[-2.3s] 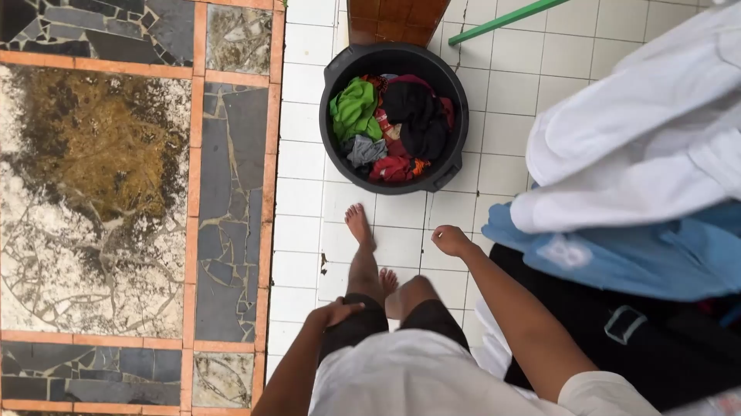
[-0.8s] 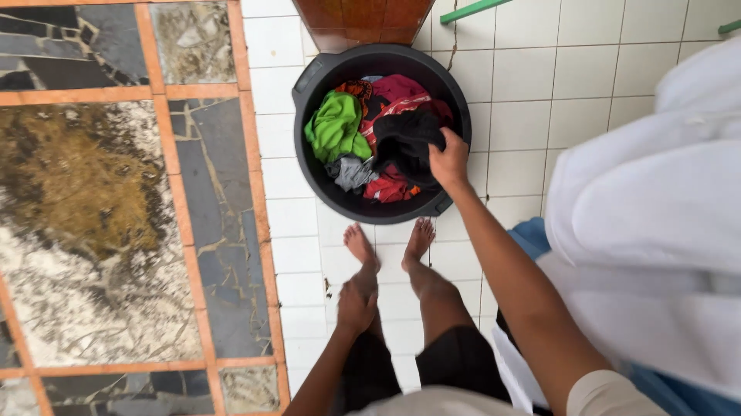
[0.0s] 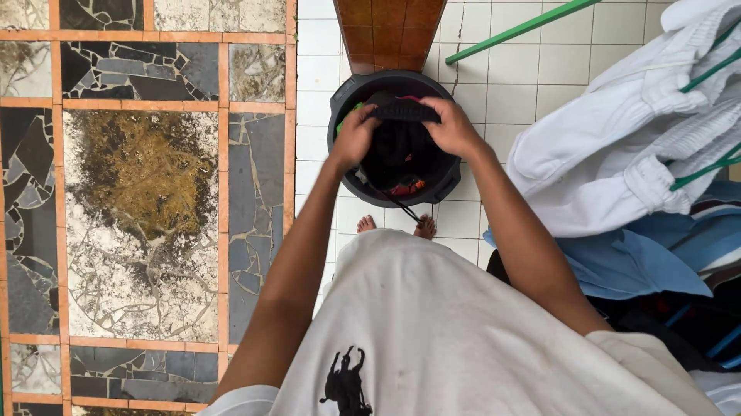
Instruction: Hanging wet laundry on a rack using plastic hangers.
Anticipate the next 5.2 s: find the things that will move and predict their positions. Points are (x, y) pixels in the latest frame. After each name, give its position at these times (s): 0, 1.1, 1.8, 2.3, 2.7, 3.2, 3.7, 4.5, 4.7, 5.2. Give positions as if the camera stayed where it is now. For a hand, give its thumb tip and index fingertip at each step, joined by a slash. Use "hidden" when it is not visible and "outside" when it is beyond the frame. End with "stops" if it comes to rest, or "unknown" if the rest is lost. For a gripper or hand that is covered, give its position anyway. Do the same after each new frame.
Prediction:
black drawstring shorts: (398, 141) (397, 125) (402, 132) (379, 124) (366, 122) (402, 123) (398, 122) (394, 132) (392, 149) (408, 120)
left hand: (381, 120)/(391, 116) (370, 105)/(379, 100) (394, 117)/(392, 124) (390, 83)/(392, 83) (378, 83)/(377, 89) (426, 146)/(387, 109) (389, 82)/(392, 99) (374, 92)/(380, 99) (394, 89)/(399, 89) (364, 136)/(357, 128)
right hand: (424, 121)/(411, 106) (419, 124)/(418, 97) (415, 113)/(424, 114) (394, 130)/(397, 132) (389, 137)/(398, 139) (404, 77)/(402, 94) (411, 112)/(414, 109) (391, 118)/(402, 95) (404, 116)/(408, 116) (427, 90)/(427, 105)

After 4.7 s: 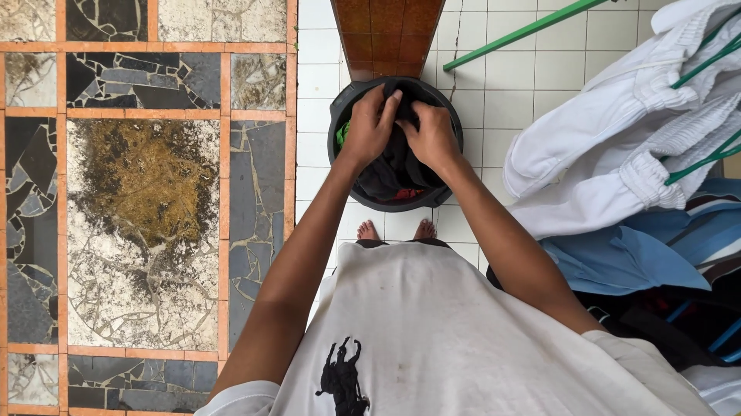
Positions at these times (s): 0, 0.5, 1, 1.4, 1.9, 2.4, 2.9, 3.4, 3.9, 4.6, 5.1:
black drawstring shorts: (391, 150) (406, 122) (408, 119) (389, 124) (401, 144) (367, 157) (382, 148) (358, 135) (378, 148) (383, 133) (399, 144)
left hand: (392, 90)/(397, 91) (364, 139)/(356, 131) (373, 103)/(385, 109) (386, 105)/(370, 84) (366, 112)/(376, 111) (387, 154)/(362, 112) (363, 121)/(366, 129) (352, 89)/(360, 104) (355, 100)/(332, 88) (365, 103)/(369, 101) (375, 139)/(379, 128)
right hand: (402, 118)/(406, 117) (424, 92)/(424, 106) (439, 130)/(478, 99) (402, 109)/(412, 110) (427, 101)/(428, 107) (390, 117)/(380, 110) (386, 120)/(384, 70) (377, 122)/(375, 113) (388, 102)/(395, 121) (411, 100)/(405, 98) (410, 89)/(409, 111)

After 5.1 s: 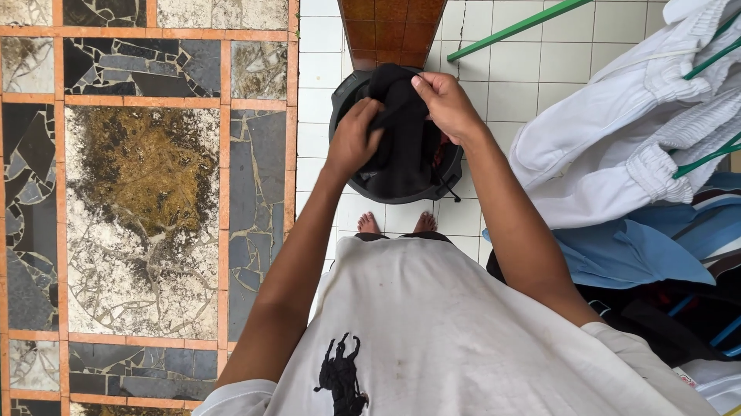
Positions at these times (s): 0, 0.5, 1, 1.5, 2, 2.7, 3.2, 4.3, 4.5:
black drawstring shorts: (402, 133) (386, 135) (391, 126) (386, 142) (400, 132) (388, 124) (387, 139) (393, 119) (398, 129)
left hand: (377, 128)/(382, 117) (400, 83)/(408, 85) (366, 93)/(374, 97) (360, 91)/(340, 112) (373, 135)/(363, 119) (331, 107)/(336, 98) (389, 114)/(398, 106) (351, 126)/(336, 127) (358, 128)/(366, 127)
right hand: (414, 76)/(412, 99) (397, 112)/(404, 94) (422, 96)/(437, 84) (412, 117)/(407, 102) (420, 84)/(405, 88) (446, 96)/(447, 110) (387, 81)/(384, 87) (422, 82)/(419, 86) (436, 80)/(430, 86)

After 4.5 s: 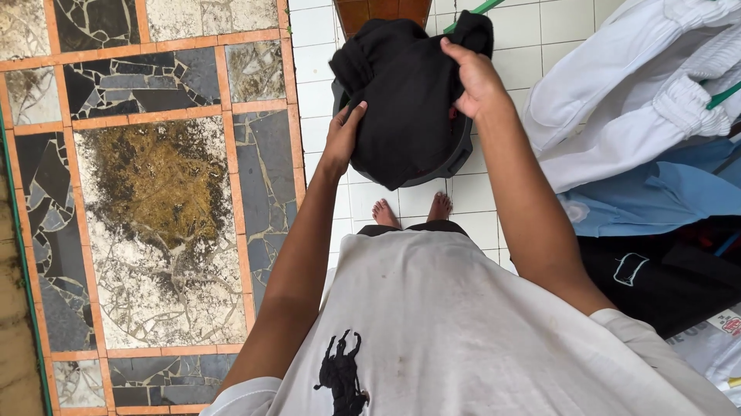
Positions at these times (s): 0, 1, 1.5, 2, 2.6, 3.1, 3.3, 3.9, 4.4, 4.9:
black drawstring shorts: (405, 98) (392, 135) (403, 121) (423, 135) (411, 153) (426, 177) (426, 180) (414, 164) (411, 172) (414, 155)
left hand: (364, 102)/(372, 102) (365, 103)/(362, 115) (389, 110)/(398, 105) (355, 109)/(347, 113) (339, 136)/(343, 125) (341, 162)/(354, 156) (348, 147)/(348, 153) (360, 166)/(348, 151) (342, 135)/(335, 137) (347, 122)/(348, 109)
right hand: (440, 39)/(434, 47) (404, 95)/(418, 72) (426, 96)/(408, 74) (500, 106)/(480, 87) (473, 132)/(468, 114) (522, 142)/(487, 130) (513, 148)/(495, 142) (479, 169)/(481, 157) (473, 160)/(505, 160) (482, 146)/(486, 142)

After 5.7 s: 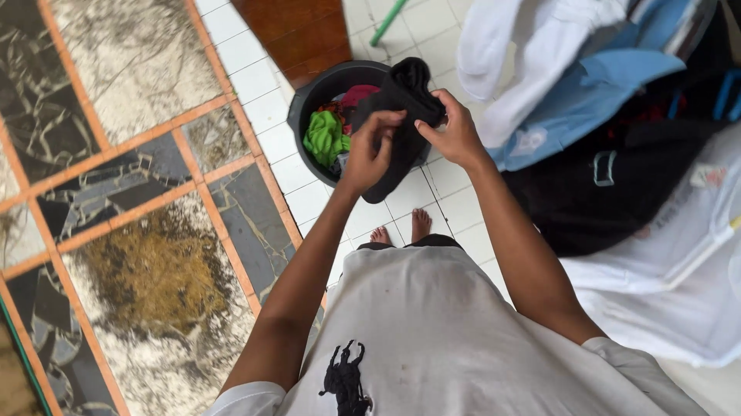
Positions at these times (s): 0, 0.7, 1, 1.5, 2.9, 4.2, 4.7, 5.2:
black drawstring shorts: (396, 121) (528, 211) (575, 265) (597, 336) outside outside outside outside
left hand: (384, 133)/(401, 115) (530, 210)/(546, 182) (581, 270)/(607, 242) (605, 341)/(639, 327) outside outside outside outside
right hand: (418, 121)/(428, 98) (538, 221)/(568, 191) (580, 272)/(609, 253) (599, 345)/(631, 345) outside outside outside outside

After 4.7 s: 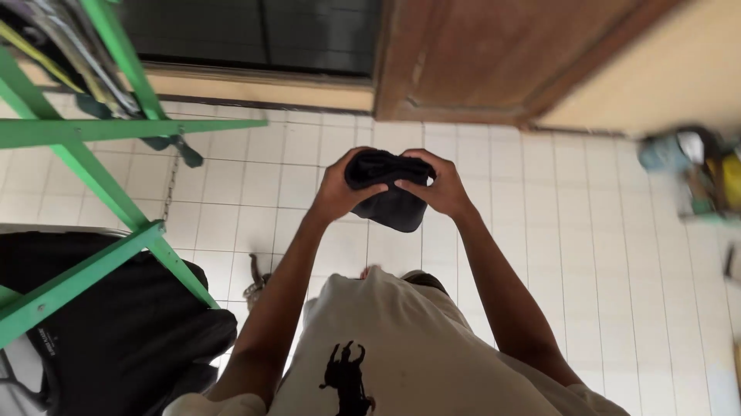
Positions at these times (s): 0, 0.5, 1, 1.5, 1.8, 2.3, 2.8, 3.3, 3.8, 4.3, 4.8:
black drawstring shorts: (388, 187) (332, 63) outside outside outside (165, 27) (156, 11) outside outside outside (316, 38)
pale blue plastic hanger: hidden hidden hidden hidden hidden hidden outside outside outside outside (264, 36)
left hand: (387, 189)/(375, 150) (329, 56)/(274, 34) (255, 4)/outside outside outside (145, 25)/(148, 55) (133, 7)/(139, 39) outside/(118, 3) outside outside (288, 46)/(279, 56)
right hand: (399, 185)/(401, 158) (336, 53)/(324, 29) outside outside outside outside outside outside outside outside (270, 39)/(254, 34)

